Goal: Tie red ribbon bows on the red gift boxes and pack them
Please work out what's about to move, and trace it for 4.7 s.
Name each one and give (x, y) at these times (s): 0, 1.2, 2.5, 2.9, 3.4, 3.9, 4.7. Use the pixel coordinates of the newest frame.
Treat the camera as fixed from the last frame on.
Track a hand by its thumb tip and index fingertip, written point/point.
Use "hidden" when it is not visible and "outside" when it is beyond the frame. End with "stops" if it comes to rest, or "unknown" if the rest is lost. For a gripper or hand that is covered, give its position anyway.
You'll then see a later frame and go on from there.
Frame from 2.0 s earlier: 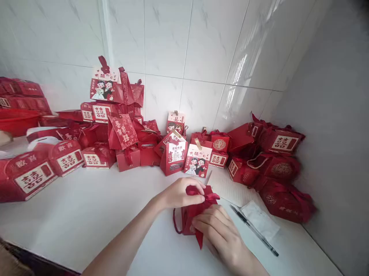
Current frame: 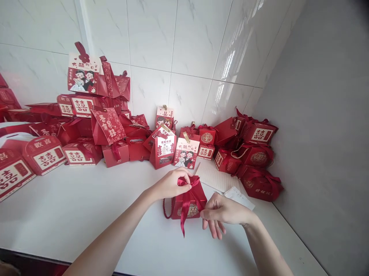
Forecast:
red gift box with ribbon bow: (189, 202) (189, 200) (191, 198) (190, 194) (191, 195) (192, 192) (192, 191)
left hand: (191, 187)/(187, 188) (190, 187)/(187, 188) (185, 170)/(180, 177) (182, 168)/(179, 176) (185, 171)/(177, 181) (182, 170)/(178, 179) (182, 172)/(178, 180)
right hand: (199, 216)/(206, 232) (209, 243)/(218, 258) (202, 177)/(207, 188) (201, 177)/(206, 186) (200, 176)/(206, 190) (204, 174)/(207, 185) (210, 174)/(211, 180)

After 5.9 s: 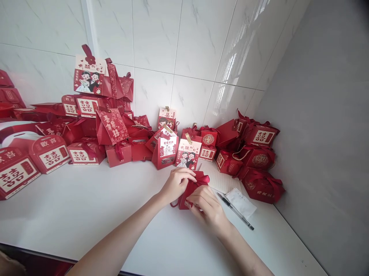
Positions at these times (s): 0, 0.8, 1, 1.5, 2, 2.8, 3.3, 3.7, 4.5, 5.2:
left hand: (185, 179)/(197, 184) (190, 182)/(198, 183) (191, 183)/(198, 184) (191, 183)/(200, 184) (191, 183)/(201, 184) (193, 185)/(200, 187) (190, 171)/(182, 181) (186, 171)/(183, 179) (186, 175)/(182, 180) (190, 174)/(193, 174)
right hand: (192, 201)/(186, 203) (182, 216)/(179, 221) (208, 200)/(204, 209) (203, 201)/(210, 213) (209, 206)/(215, 218) (205, 176)/(209, 188) (205, 177)/(209, 188) (206, 175)/(209, 187) (206, 178)/(211, 189) (204, 182)/(204, 177)

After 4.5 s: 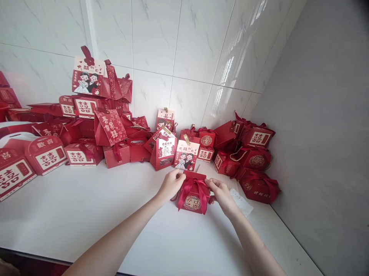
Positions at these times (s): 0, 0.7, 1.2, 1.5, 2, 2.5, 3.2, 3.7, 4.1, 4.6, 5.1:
red gift box with ribbon bow: (193, 194) (193, 194) (193, 194) (190, 196) (191, 197) (191, 198) (191, 198) (190, 199) (189, 197) (190, 200) (194, 186)
left hand: (184, 176)/(180, 180) (189, 175)/(191, 174) (189, 176)/(188, 176) (188, 175)/(186, 174) (189, 178)/(188, 177) (190, 175)/(187, 176) (190, 177)/(187, 181) (188, 177)/(187, 179) (179, 165)/(178, 176) (186, 179)/(179, 184) (186, 170)/(179, 178)
right hand: (204, 179)/(209, 189) (202, 182)/(202, 177) (193, 200)/(198, 173) (192, 205)/(194, 176) (191, 206)/(192, 179) (191, 207)/(191, 180) (192, 207)/(192, 180) (191, 208)/(190, 181) (191, 208)/(190, 182) (191, 206)/(191, 181) (194, 197)/(208, 169)

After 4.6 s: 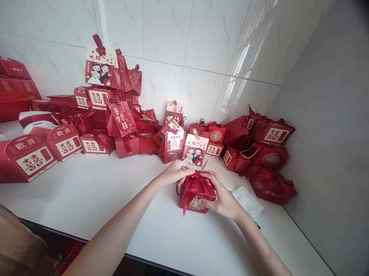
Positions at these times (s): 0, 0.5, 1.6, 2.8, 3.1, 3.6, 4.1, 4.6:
red gift box with ribbon bow: (197, 193) (202, 180) (205, 185) (204, 179) (205, 178) (204, 178) (205, 177) (207, 177)
left hand: (194, 172)/(187, 177) (194, 164)/(186, 171) (194, 168)/(190, 174) (191, 169)/(188, 176) (192, 168)/(189, 173) (191, 169)/(190, 175) (193, 168)/(189, 175) (194, 170)/(190, 177)
right hand: (198, 199)/(199, 175) (201, 191)/(218, 164) (221, 170)/(217, 174) (217, 176)/(221, 184) (217, 175)/(220, 183) (217, 176)/(220, 183) (205, 195)/(215, 161) (205, 192)/(217, 161)

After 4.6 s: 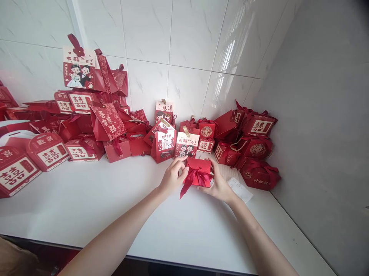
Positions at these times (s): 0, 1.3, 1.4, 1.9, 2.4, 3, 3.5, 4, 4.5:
right hand: (197, 187)/(207, 156) (197, 185)/(207, 158) (209, 171)/(209, 161) (207, 168)/(211, 174) (206, 169)/(212, 174) (208, 167)/(212, 174) (202, 174)/(210, 176) (208, 166)/(210, 173) (208, 166)/(212, 173)

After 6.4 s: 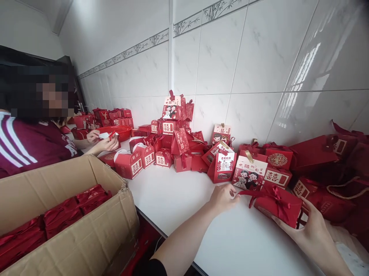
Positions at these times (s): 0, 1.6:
red gift box with ribbon bow: (278, 205) (256, 205)
left hand: (238, 195)/(236, 192) (156, 128)/(155, 123)

